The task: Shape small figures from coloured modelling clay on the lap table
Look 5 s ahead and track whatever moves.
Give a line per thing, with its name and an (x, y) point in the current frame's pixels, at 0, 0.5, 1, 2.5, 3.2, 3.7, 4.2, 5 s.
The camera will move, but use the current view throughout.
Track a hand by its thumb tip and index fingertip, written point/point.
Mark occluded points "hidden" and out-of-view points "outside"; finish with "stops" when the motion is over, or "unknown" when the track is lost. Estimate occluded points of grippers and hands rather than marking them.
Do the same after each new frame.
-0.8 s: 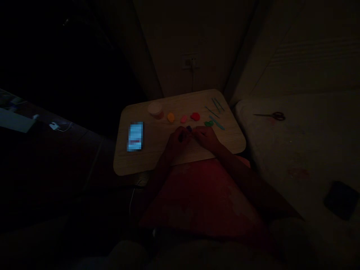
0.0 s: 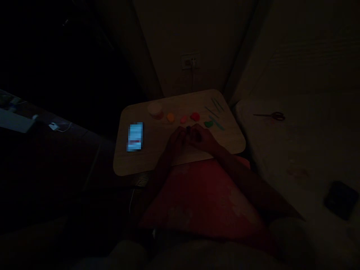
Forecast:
dark purple clay lump: (183, 138) (189, 136) (203, 125) stops
right hand: (187, 142)/(189, 135) (190, 140)/(186, 131) (202, 126)/(197, 121) stops

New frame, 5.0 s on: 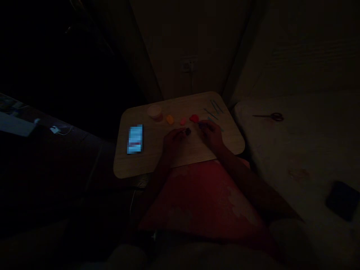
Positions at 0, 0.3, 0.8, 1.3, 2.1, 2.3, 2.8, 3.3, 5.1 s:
left hand: (182, 132)/(185, 130) (185, 135)/(186, 134) (184, 134)/(184, 138) (186, 136)/(183, 134) (182, 133)/(183, 129) (184, 133)/(184, 131) (183, 133)/(184, 138) (185, 134)/(185, 130) (178, 130)/(181, 126)

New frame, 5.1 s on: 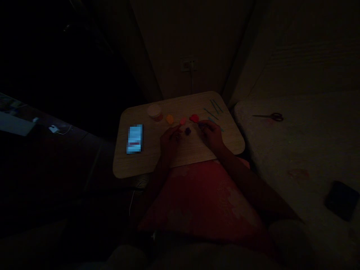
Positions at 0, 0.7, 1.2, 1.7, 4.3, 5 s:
left hand: (178, 129)/(180, 126) (179, 131)/(180, 137) (182, 133)/(182, 131) (182, 134)/(180, 139) (185, 135)/(180, 133) (178, 129)/(180, 130)

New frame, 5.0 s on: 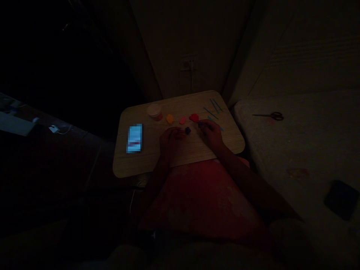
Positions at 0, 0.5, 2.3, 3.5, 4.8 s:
left hand: (178, 129)/(180, 129) (183, 134)/(183, 134) (179, 131)/(175, 131) (180, 132)/(179, 130) (178, 130)/(179, 133)

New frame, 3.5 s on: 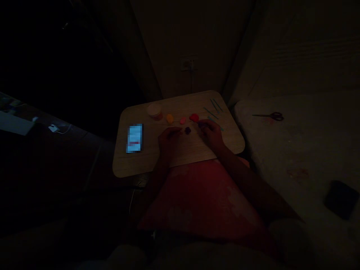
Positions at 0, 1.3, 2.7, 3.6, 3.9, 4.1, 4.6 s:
dark purple clay lump: (202, 125) (202, 125) (204, 127) (197, 132) (197, 133) stops
right hand: (200, 126)/(198, 123) (200, 126)/(198, 124) (198, 132)/(200, 127) (189, 135)/(189, 129) (189, 137)/(188, 130) (188, 138)/(186, 132) (188, 139)/(186, 134)

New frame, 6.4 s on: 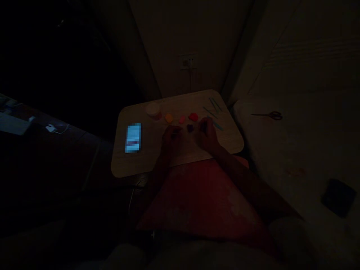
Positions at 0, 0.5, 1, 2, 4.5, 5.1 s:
dark purple clay lump: (203, 127) (195, 137) (190, 139) (201, 126) hidden (201, 124)
left hand: (181, 132)/(181, 130) (187, 135)/(186, 129) (187, 137)/(186, 136) (184, 137)/(180, 136) (179, 132)/(179, 137) (181, 133)/(180, 136)
right hand: (198, 128)/(197, 121) (189, 136)/(186, 138) (184, 143)/(186, 138) (198, 124)/(201, 132) unknown

